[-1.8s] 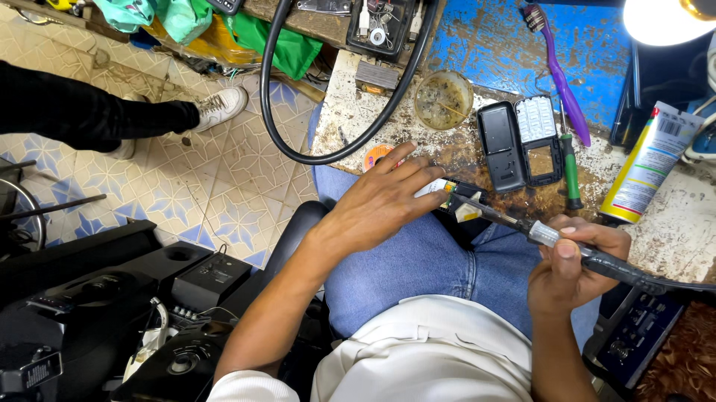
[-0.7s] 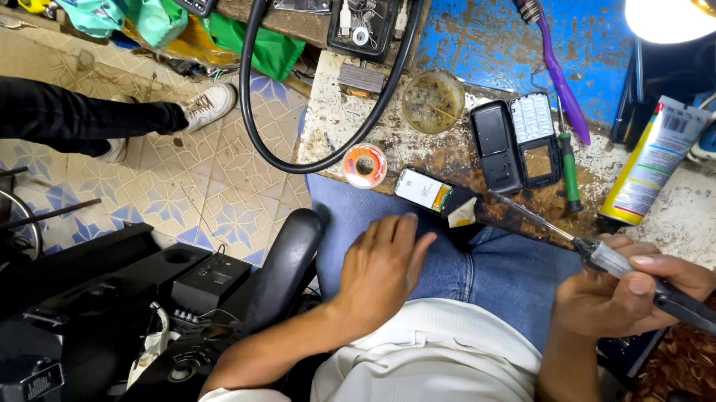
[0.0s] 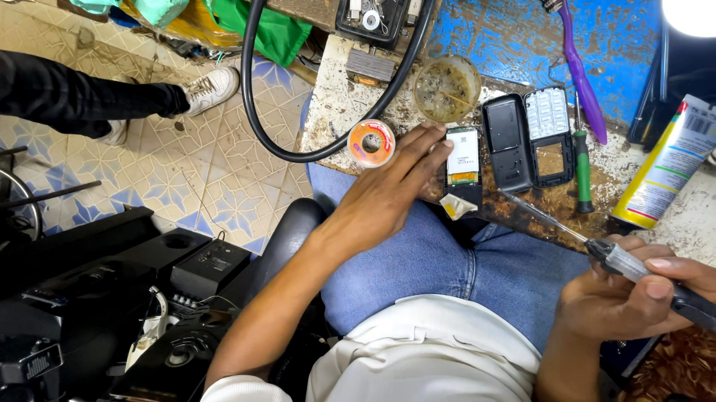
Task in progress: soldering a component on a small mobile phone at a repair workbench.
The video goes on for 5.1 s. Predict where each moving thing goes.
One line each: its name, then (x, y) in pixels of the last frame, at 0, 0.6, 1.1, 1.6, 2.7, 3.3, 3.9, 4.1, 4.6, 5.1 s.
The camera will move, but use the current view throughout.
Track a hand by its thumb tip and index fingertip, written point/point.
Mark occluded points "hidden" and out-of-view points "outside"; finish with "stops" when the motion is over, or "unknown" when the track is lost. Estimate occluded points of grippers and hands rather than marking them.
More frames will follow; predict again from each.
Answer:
soldering iron: (621, 261) (563, 268) (532, 280) (529, 277) (517, 274) stops
left hand: (422, 185)/(451, 149) (417, 175)/(445, 161) (443, 181)/(444, 162) (433, 189)/(448, 189) (432, 191)/(447, 191) stops
right hand: (657, 277)/(662, 275) (586, 288)/(601, 281) (529, 293)/(556, 292) (526, 290)/(556, 290) (513, 290)/(538, 288) (512, 292)/(535, 289) (510, 292)/(530, 286) stops

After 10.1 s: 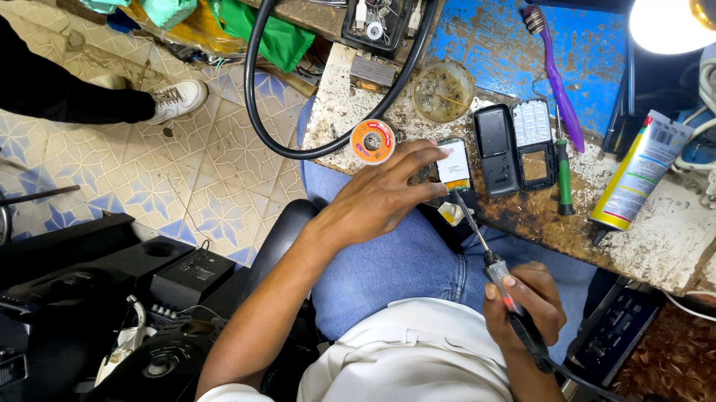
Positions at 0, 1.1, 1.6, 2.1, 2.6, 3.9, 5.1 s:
right hand: (492, 290)/(510, 285) (491, 292)/(508, 287) (484, 293)/(501, 287) (484, 293)/(500, 287) (486, 294)/(501, 287) (486, 291)/(499, 285) (483, 291)/(494, 286)

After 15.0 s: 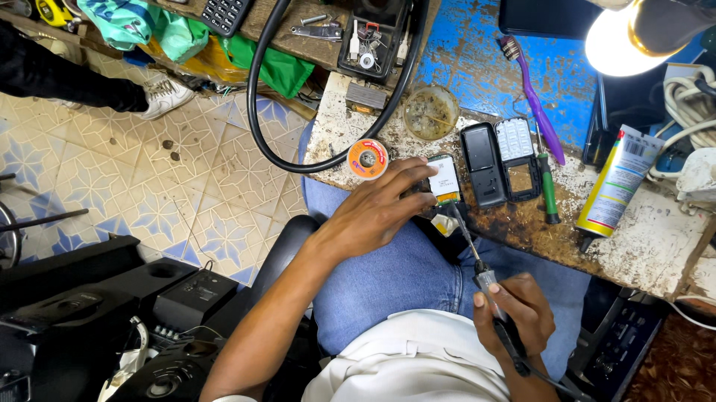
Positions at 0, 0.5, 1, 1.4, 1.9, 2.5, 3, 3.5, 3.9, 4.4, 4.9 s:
soldering iron: (487, 281) (487, 282) (487, 282) (482, 283) (480, 284) (478, 284) (479, 284) (489, 287) (498, 289) (509, 288) (519, 287)
orange solder wire spool: (368, 159) (368, 159) (368, 159) (368, 159) (368, 159) (368, 159) (368, 159) (368, 159) (368, 159) (370, 161) (396, 184)
looped black hose: (303, 169) (303, 169) (303, 169) (303, 169) (303, 169) (303, 169) (303, 169) (303, 169) (303, 169) (303, 169) (324, 184)
left hand: (418, 207)/(431, 202) (418, 207)/(432, 201) (417, 207)/(431, 202) (413, 208)/(437, 205) (414, 210)/(437, 204) (415, 211)/(437, 205) (415, 211)/(437, 205) (414, 212)/(437, 205) (403, 205)/(419, 194) (379, 175)/(358, 134) (400, 187)/(398, 162)
right hand: (479, 298)/(491, 290) (480, 298)/(492, 292) (480, 298)/(491, 290) (477, 301)/(488, 293) (475, 301)/(483, 293) (473, 301)/(479, 293) (473, 300)/(479, 292) (481, 304)/(493, 296) (491, 305)/(507, 298) (502, 305)/(524, 301) (520, 300)/(544, 291)

